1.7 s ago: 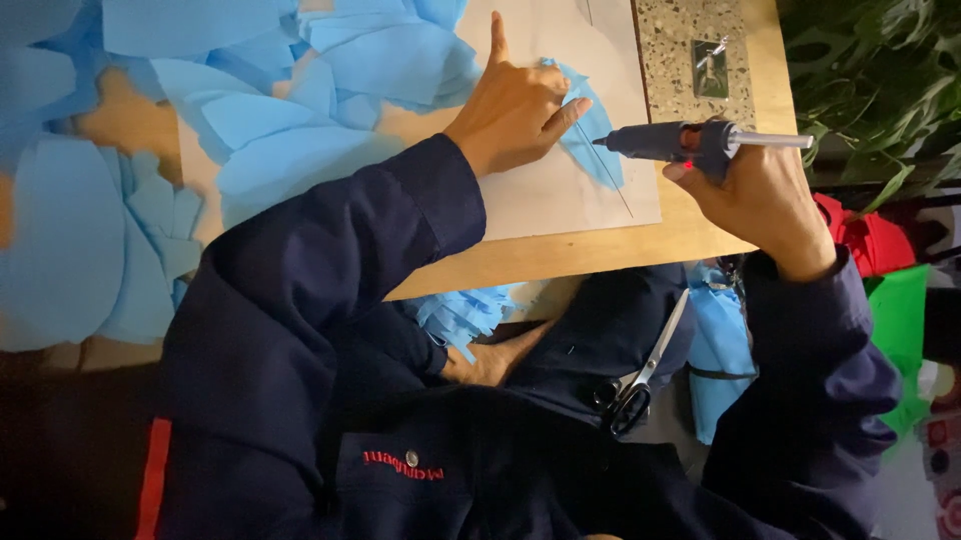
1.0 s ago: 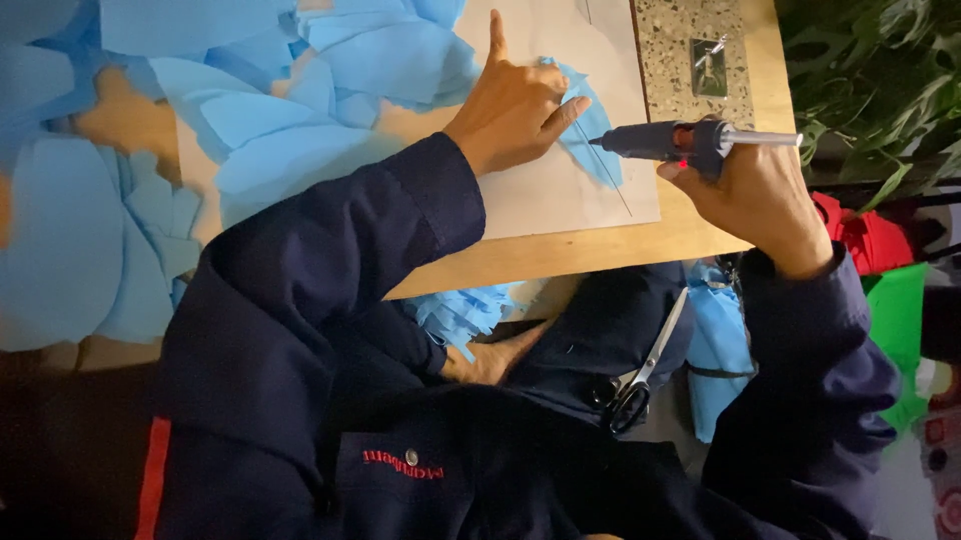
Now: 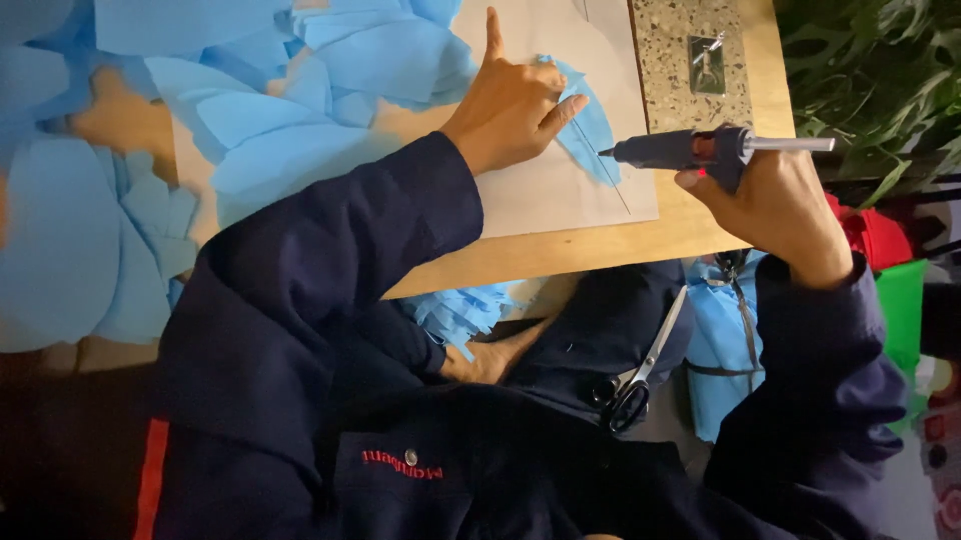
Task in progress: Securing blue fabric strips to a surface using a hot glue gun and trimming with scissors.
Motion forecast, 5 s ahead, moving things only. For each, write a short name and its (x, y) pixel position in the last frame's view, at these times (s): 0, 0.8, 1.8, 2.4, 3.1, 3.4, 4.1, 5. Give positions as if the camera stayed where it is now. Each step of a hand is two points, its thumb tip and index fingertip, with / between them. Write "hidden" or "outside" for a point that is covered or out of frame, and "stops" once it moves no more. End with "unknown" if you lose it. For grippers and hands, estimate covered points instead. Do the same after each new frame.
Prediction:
dark blue hot glue gun: (700, 150) (698, 154) (682, 206) (751, 109) (730, 108) stops
narrow blue fabric strip: (551, 69) (551, 69) (551, 69) (563, 90) (560, 92) (564, 95) (588, 125) (581, 129)
left hand: (583, 99)/(533, 125) (583, 100)/(533, 125) (582, 99)/(532, 125) (583, 99)/(529, 124) (581, 102)/(529, 128) (586, 106)/(542, 120) (564, 108)/(558, 116) (571, 149)/(583, 133)
right hand: (685, 177)/(706, 142) (684, 179)/(705, 144) (689, 208)/(699, 186) (757, 129)/(775, 99) (727, 141)/(762, 83) (584, 127)/(585, 64) (616, 149)/(610, 145) (623, 157)/(607, 159)

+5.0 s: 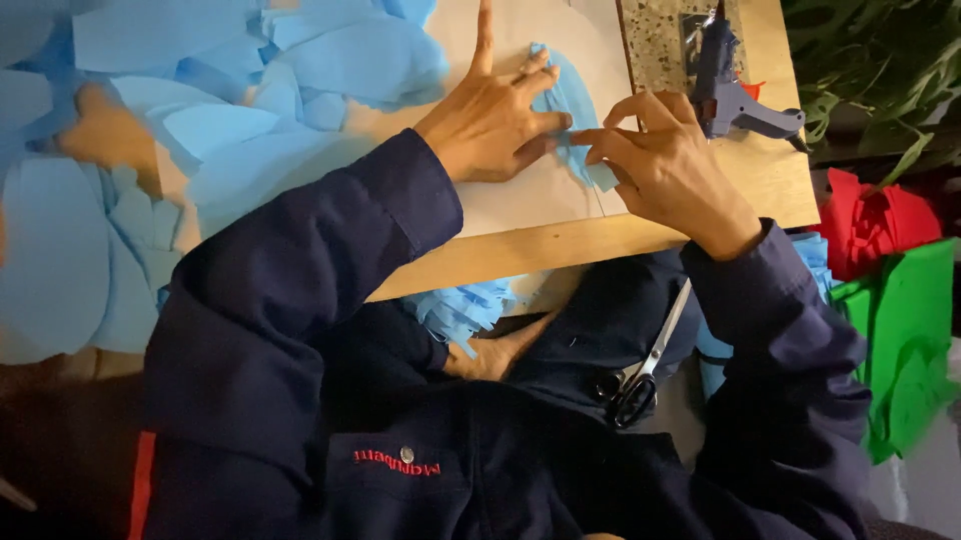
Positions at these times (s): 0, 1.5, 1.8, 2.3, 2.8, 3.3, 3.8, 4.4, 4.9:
narrow blue fabric strip: (565, 120) (570, 119) (570, 116) (570, 116) (569, 117) (569, 116) (558, 115) (553, 99) (553, 89)
left hand: (556, 141)/(568, 124) (572, 157)/(569, 112) (563, 123)/(563, 88) (557, 153)/(560, 123) (561, 201)/(574, 149) (573, 148)/(564, 78) (544, 115)/(545, 60) (553, 173)/(561, 156) (569, 144)/(542, 158)
right hand: (608, 147)/(590, 151) (603, 170)/(589, 166) (605, 167)/(588, 164) (606, 169)/(585, 163) (609, 170)/(587, 173) (597, 173)/(584, 163) (589, 172)/(572, 165) (580, 151)/(582, 153) (747, 127)/(745, 77)

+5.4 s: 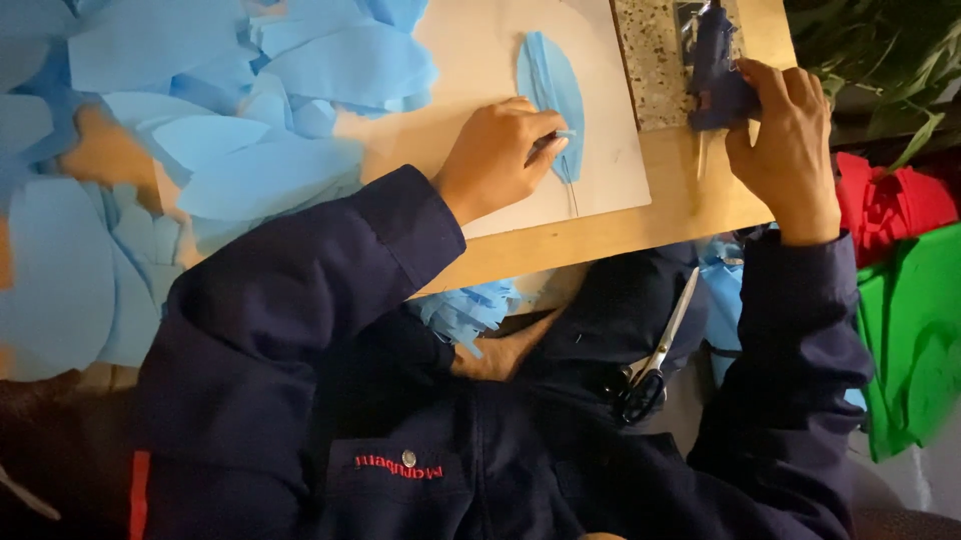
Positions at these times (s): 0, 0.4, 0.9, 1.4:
dark blue hot glue gun: (718, 83) (800, 78) (683, 173) (663, 174)
right hand: (744, 123)/(743, 64) (789, 107)/(811, 92) (666, 198)/(696, 175) (649, 199)/(675, 168)

